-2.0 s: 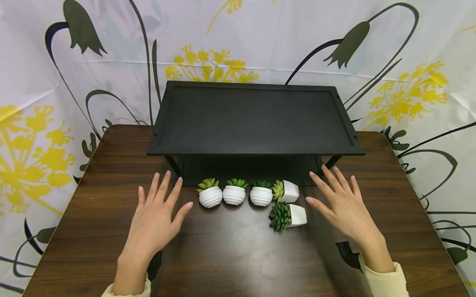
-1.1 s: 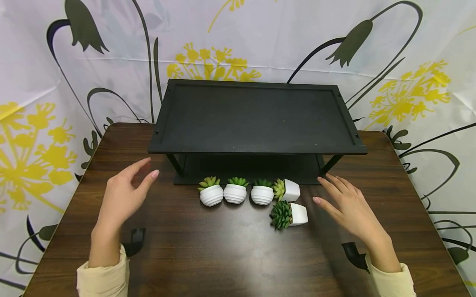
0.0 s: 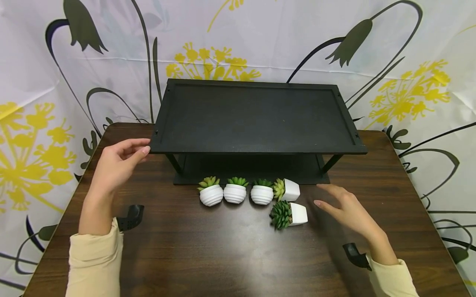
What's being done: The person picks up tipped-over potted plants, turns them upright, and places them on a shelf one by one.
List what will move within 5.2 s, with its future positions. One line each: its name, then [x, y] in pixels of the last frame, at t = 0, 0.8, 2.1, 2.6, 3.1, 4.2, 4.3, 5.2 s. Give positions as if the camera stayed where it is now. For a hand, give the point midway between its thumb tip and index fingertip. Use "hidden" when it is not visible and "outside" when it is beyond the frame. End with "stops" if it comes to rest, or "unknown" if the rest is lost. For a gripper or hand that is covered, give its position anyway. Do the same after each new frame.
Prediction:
dark green succulent in square white pot: [289, 214] [289, 214] [288, 214] [292, 214] [300, 211] [313, 211] [313, 211] [316, 206]
right hand: [306, 192] [284, 209] [283, 211] [288, 211] [298, 211] [307, 213] [307, 213] [310, 209]

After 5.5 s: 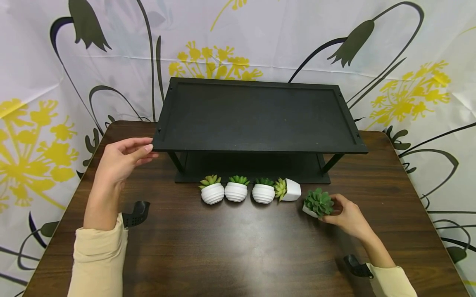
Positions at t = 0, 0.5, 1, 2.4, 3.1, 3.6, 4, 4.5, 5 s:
dark green succulent in square white pot: [318, 204] [319, 203] [321, 201] [318, 179] [314, 161] [302, 143] [289, 134] [274, 124] [257, 119]
right hand: [312, 206] [314, 207] [317, 205] [315, 185] [311, 168] [299, 152] [287, 142] [272, 133] [256, 127]

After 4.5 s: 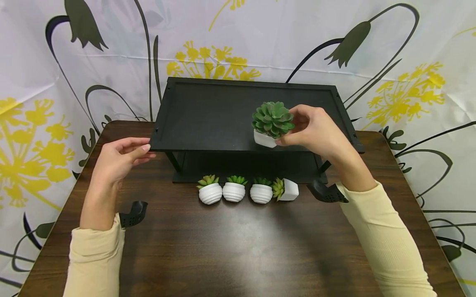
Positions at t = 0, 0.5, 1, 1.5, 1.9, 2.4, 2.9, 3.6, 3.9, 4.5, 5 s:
dark green succulent in square white pot: [271, 124] [255, 119] [236, 117] [218, 116] [206, 117] [192, 118] [185, 118] stops
right hand: [270, 133] [254, 127] [236, 125] [219, 123] [207, 123] [195, 121] [188, 123] [192, 124] [198, 128] [213, 137] [226, 150]

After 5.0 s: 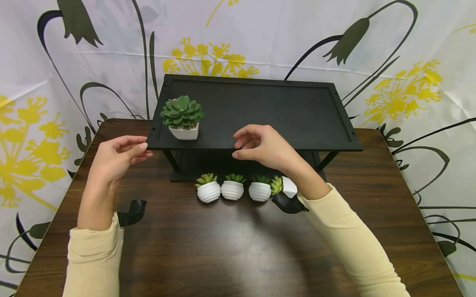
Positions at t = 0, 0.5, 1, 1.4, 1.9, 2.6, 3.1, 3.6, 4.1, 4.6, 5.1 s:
right hand: [225, 148] [240, 157] [254, 165] [269, 174] [279, 181] [276, 183] [273, 182] [272, 183] [274, 184] [279, 184] [286, 186]

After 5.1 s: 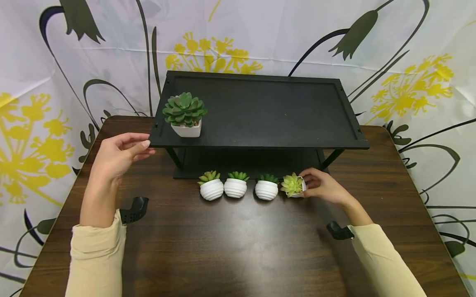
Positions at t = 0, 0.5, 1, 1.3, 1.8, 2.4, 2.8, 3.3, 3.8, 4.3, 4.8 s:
yellow-green succulent in square white pot: [294, 185] [297, 185] [306, 188] [306, 188] [306, 188] [305, 187] [305, 185] [306, 181] [313, 170] [313, 157] [308, 145]
right hand: [289, 184] [294, 186] [302, 191] [300, 190] [300, 191] [300, 191] [300, 189] [301, 187] [309, 177] [309, 164] [302, 152]

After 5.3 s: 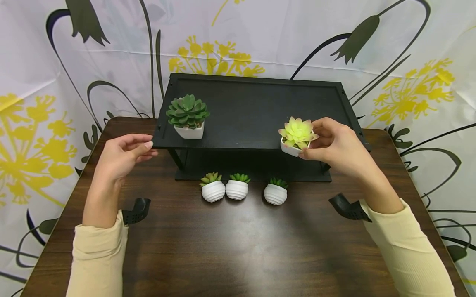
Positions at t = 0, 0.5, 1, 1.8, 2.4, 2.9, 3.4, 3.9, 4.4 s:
yellow-green succulent in square white pot: [297, 136] [282, 130] [267, 123] [245, 118] [231, 119] stops
right hand: [292, 143] [278, 136] [264, 128] [242, 122] [229, 123] [227, 124] [226, 124] [229, 123] [238, 126]

